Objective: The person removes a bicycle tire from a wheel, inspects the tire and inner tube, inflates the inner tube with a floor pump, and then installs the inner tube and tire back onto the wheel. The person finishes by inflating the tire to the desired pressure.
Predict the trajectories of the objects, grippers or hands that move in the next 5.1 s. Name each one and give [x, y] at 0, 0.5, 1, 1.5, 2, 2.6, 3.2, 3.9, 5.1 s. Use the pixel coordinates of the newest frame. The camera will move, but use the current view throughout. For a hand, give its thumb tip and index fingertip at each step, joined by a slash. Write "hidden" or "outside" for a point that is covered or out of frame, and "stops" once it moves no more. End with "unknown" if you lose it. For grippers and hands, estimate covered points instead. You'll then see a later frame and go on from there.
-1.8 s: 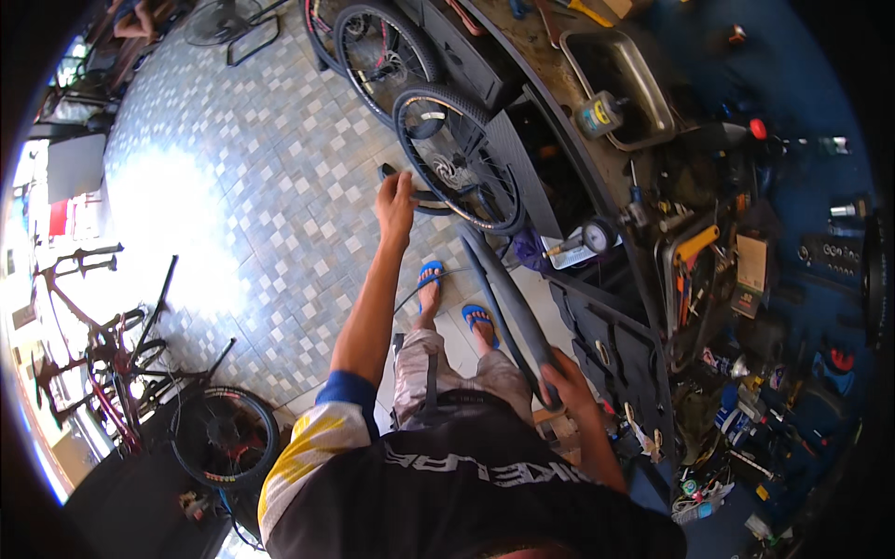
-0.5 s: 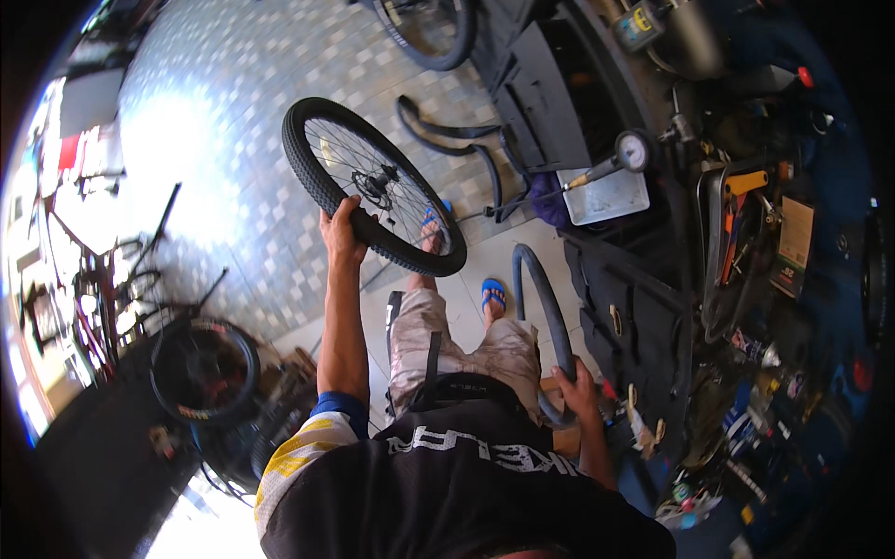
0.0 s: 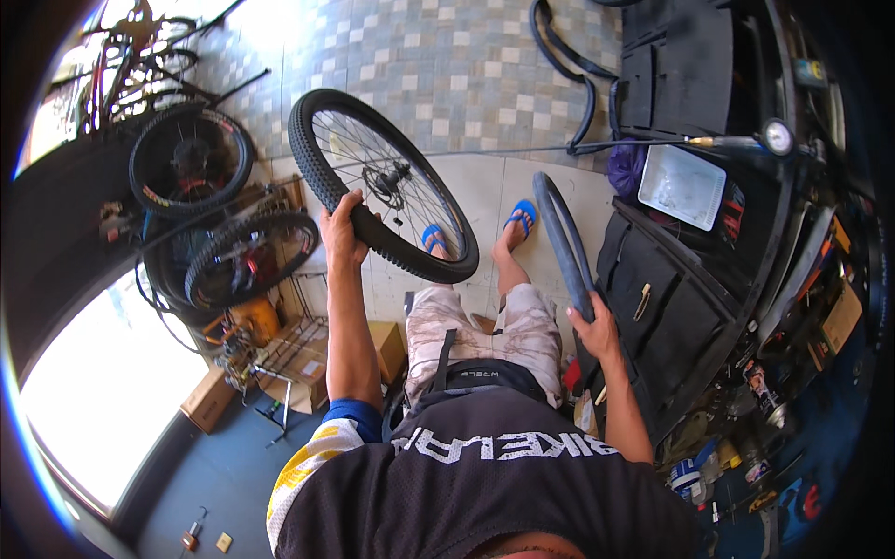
bicycle wheel with black knobby tire: [383, 184] [395, 272] [345, 258] [361, 260] [413, 267] [410, 263] [422, 255] [420, 262] [427, 265]
gray inflated inner tube: [565, 252] [490, 254] [459, 257] [479, 261] [478, 261] [360, 235] [386, 269] [382, 275] [407, 267]
left hand: [358, 191]/[350, 194] [361, 245]/[366, 247] [372, 285]/[348, 288] [359, 273]/[345, 274] [391, 270]/[372, 283] [404, 288]/[397, 283] [433, 288]/[429, 278] [438, 297]/[431, 287] [432, 303]/[436, 293]
right hand: [568, 311]/[580, 295] [511, 318]/[527, 299] [479, 309]/[494, 290] [500, 303]/[510, 285] [495, 302]/[508, 285] [386, 261]/[402, 239] [412, 306]/[412, 285] [408, 290]/[417, 275] [415, 313]/[423, 295]

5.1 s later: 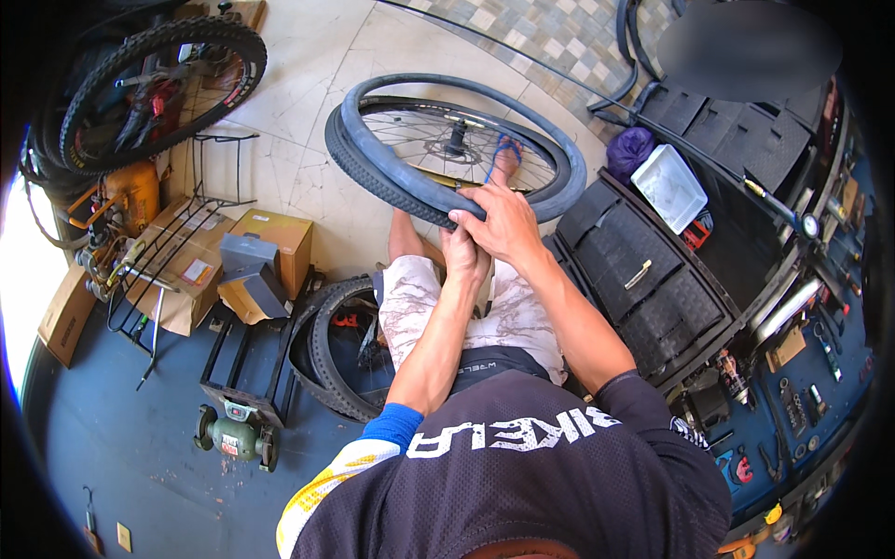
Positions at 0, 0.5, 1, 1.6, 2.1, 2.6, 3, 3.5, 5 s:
bicycle wheel with black knobby tire: [453, 157] [453, 157] [454, 159] [456, 162] [465, 153] [471, 171] [466, 168] [477, 159] [461, 152]
gray inflated inner tube: [463, 148] [462, 148] [462, 148] [464, 147] [475, 144] [487, 158] [478, 153] [484, 147] [480, 140]
left hand: [463, 208]/[463, 196] [469, 210]/[464, 198] [476, 221]/[461, 203] [482, 233]/[466, 214] [488, 237]/[479, 221] [390, 215]/[362, 180] [372, 231]/[390, 182] [441, 246]/[443, 207] [449, 214]/[432, 195]
right hand: [456, 216]/[466, 193] [456, 213]/[468, 191] [459, 205]/[474, 196] [468, 204]/[486, 186] [473, 216]/[482, 199] [441, 237]/[448, 223] [439, 211]/[447, 205] [455, 190]/[460, 190] [462, 203]/[459, 208]

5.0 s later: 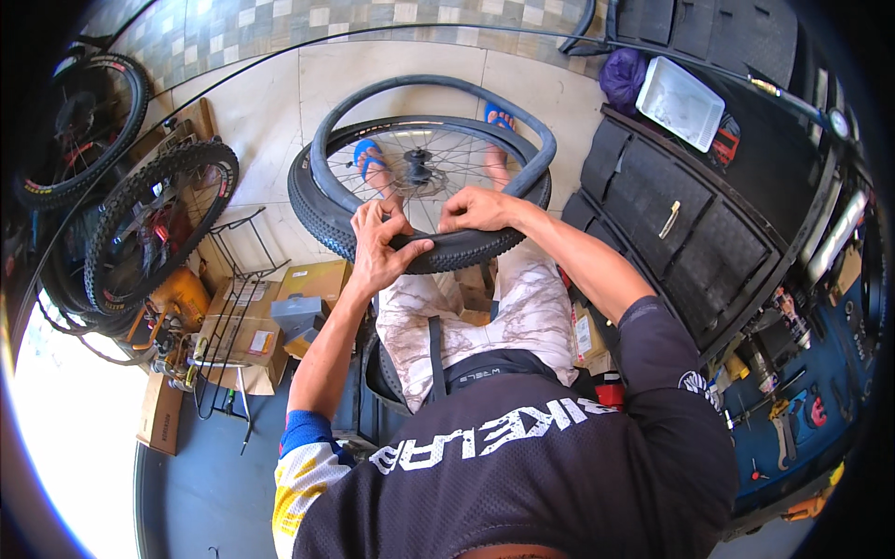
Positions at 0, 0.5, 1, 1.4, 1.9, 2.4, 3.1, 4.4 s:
bicycle wheel with black knobby tire: [420, 182] [412, 187] [444, 198] [449, 204] [447, 206] [441, 204] [450, 196] [447, 203]
gray inflated inner tube: [434, 161] [431, 162] [445, 167] [449, 174] [442, 173] [438, 171] stops
left hand: [429, 251]/[407, 238] [397, 252]/[375, 248] [414, 261]/[398, 262] [369, 207]/[362, 205] [537, 191]/[519, 171] [530, 217]/[518, 215] [348, 168]/[344, 171] [343, 195]/[338, 195]
right hand: [441, 231]/[445, 232] [495, 246]/[470, 217] [494, 284]/[497, 248] [542, 157]/[556, 147] [546, 175]/[539, 150] [543, 176]/[553, 171] [485, 124]/[489, 104] [416, 165]/[418, 159]

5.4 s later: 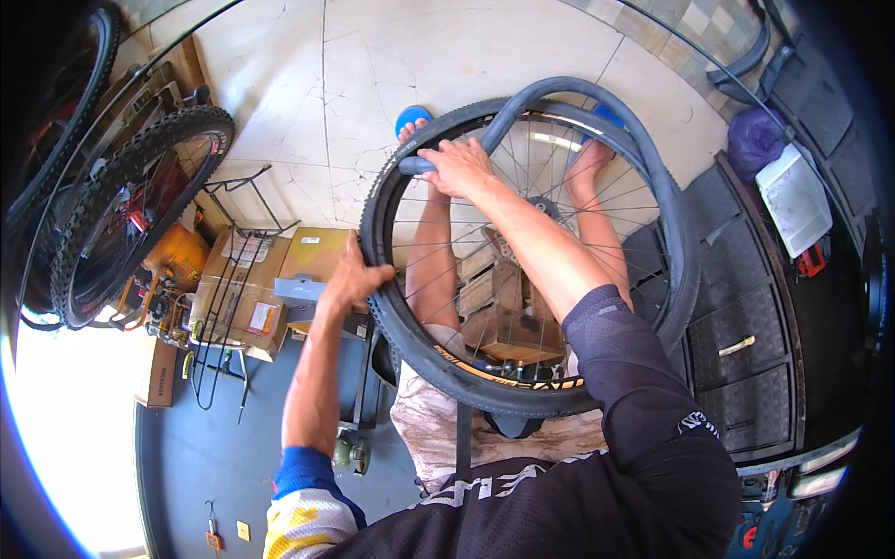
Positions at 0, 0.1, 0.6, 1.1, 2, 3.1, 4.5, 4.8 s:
gray inflated inner tube: [543, 175] [541, 172] [528, 155] [551, 137] [541, 148] [529, 140] [583, 143] [607, 170]
left hand: [388, 268]/[345, 233] [394, 278]/[347, 249] [368, 265]/[355, 256] [445, 119]/[437, 111] [376, 189]/[347, 194] [405, 154]/[405, 138] [435, 168]/[420, 144] [609, 271]/[606, 238]
right hand: [424, 178]/[423, 155] [427, 177]/[424, 154] [537, 104]/[537, 69] [613, 126]/[620, 95] [621, 129]/[617, 123] [601, 194]/[599, 177] [576, 157]/[595, 146] [643, 183]/[652, 173]

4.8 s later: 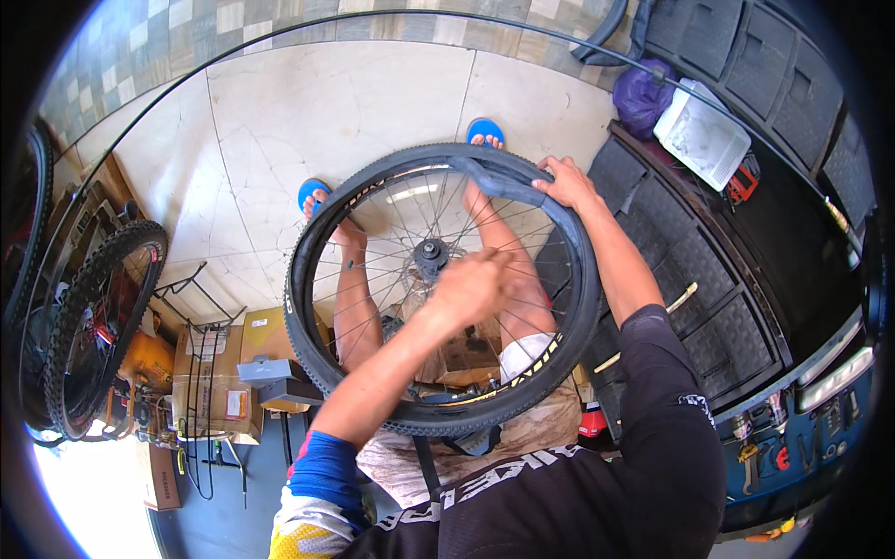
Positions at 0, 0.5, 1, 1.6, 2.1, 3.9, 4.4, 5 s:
bicycle wheel with black knobby tire: [439, 279] [440, 280] [425, 285] [422, 281] [406, 293] [753, 453] [672, 480] [657, 470]
gray inflated inner tube: [499, 183] [496, 173] [486, 165] hidden hidden hidden hidden hidden
left hand: [511, 279]/[502, 249] [514, 212]/[498, 173] [517, 223]/[520, 190] [376, 282]/[362, 277] [358, 300]/[339, 312] unknown
right hand: [535, 184]/[545, 170] [548, 185]/[545, 180] [541, 200]/[544, 190] [497, 231]/[525, 207] [425, 319]/[460, 271] [712, 505]/[727, 476] [652, 497]/[648, 484] [658, 469]/[652, 453]

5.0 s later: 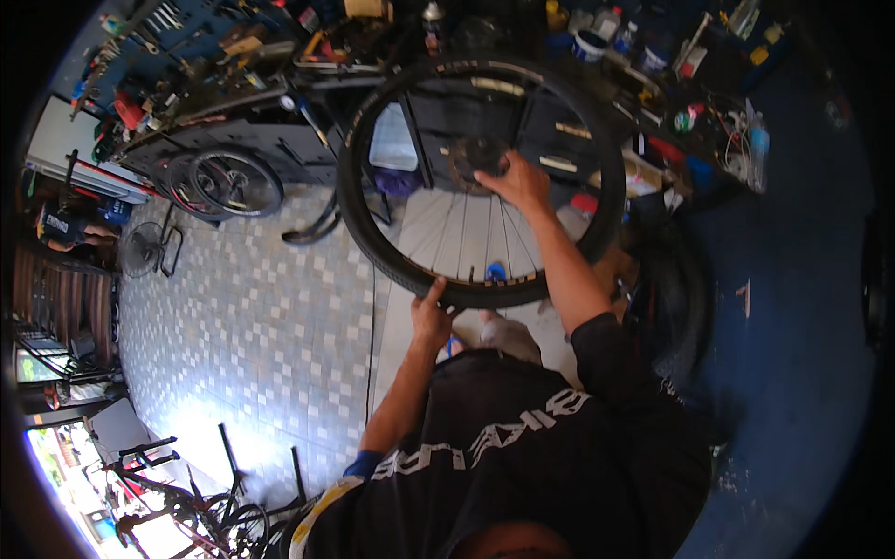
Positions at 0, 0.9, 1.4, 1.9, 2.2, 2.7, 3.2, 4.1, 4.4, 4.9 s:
left hand: [439, 278]/[440, 280] [435, 274]/[440, 275] [427, 277]/[431, 271] [430, 281]/[436, 265] [428, 274]/[435, 267] [371, 233]/[383, 240] [373, 239]/[390, 238] [347, 197]/[355, 210] [356, 192]/[366, 211] [363, 200]/[383, 216]
right hand: [479, 177]/[505, 164] [549, 277]/[547, 275] [552, 274]/[552, 270] [562, 273]/[563, 263] [559, 274]/[563, 262] [555, 274]/[560, 264] [573, 261]/[571, 256] [600, 228]/[586, 233] [601, 230]/[589, 234] [619, 208]/[611, 219]

